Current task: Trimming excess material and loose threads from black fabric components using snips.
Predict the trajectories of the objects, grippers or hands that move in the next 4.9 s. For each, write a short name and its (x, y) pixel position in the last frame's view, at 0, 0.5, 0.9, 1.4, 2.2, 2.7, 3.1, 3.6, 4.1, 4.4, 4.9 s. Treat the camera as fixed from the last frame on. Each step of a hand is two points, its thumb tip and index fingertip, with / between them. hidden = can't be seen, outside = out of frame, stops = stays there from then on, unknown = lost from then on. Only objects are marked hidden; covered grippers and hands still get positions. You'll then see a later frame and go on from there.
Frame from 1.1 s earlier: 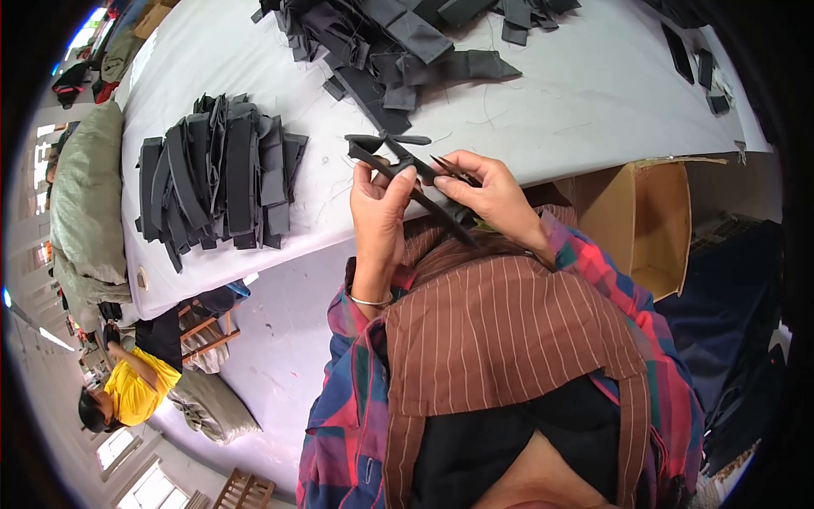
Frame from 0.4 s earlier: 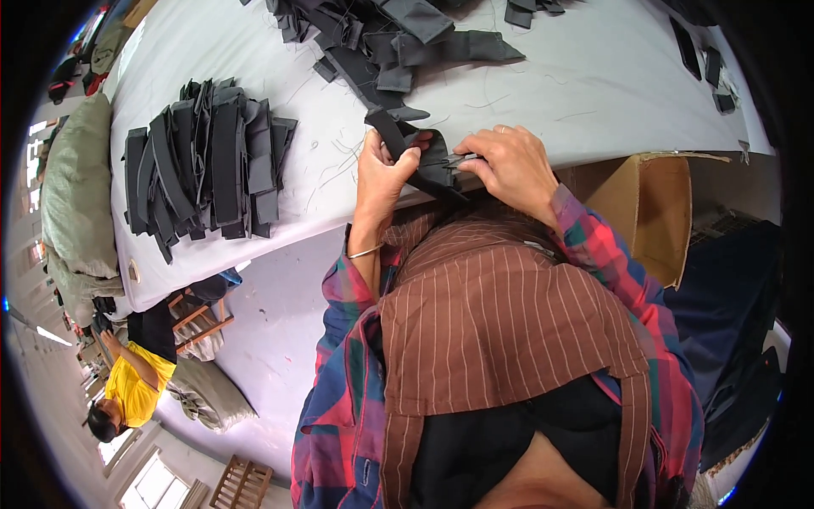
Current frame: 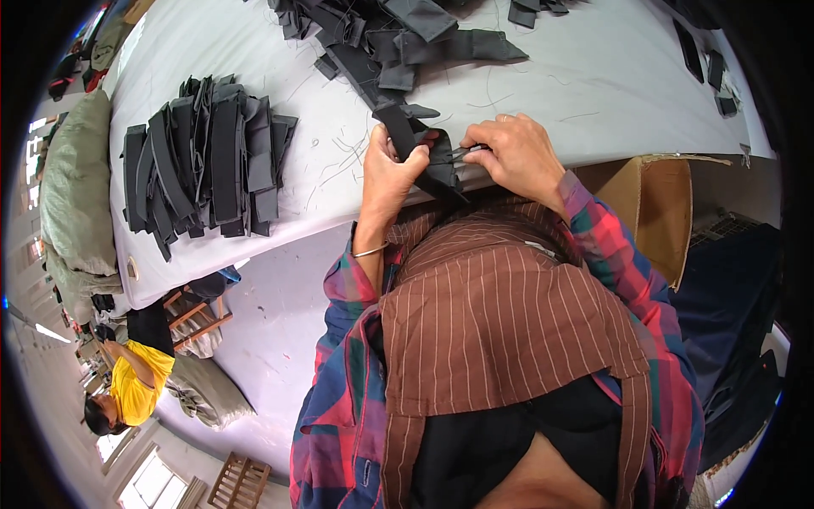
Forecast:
green-handled thread snips: (473, 150) (472, 154) (470, 157) (467, 158) hidden hidden (454, 170) (455, 158) (461, 154) (458, 173) hidden
right hand: (471, 156)/(474, 146) (470, 159)/(468, 149) (470, 161)/(470, 151) (469, 162)/(467, 153) (459, 169)/(442, 158) (457, 167)/(439, 161) (455, 170)/(438, 154) (462, 172)/(434, 164) (459, 158)/(451, 139) (457, 178)/(460, 170) (447, 180)/(450, 176)

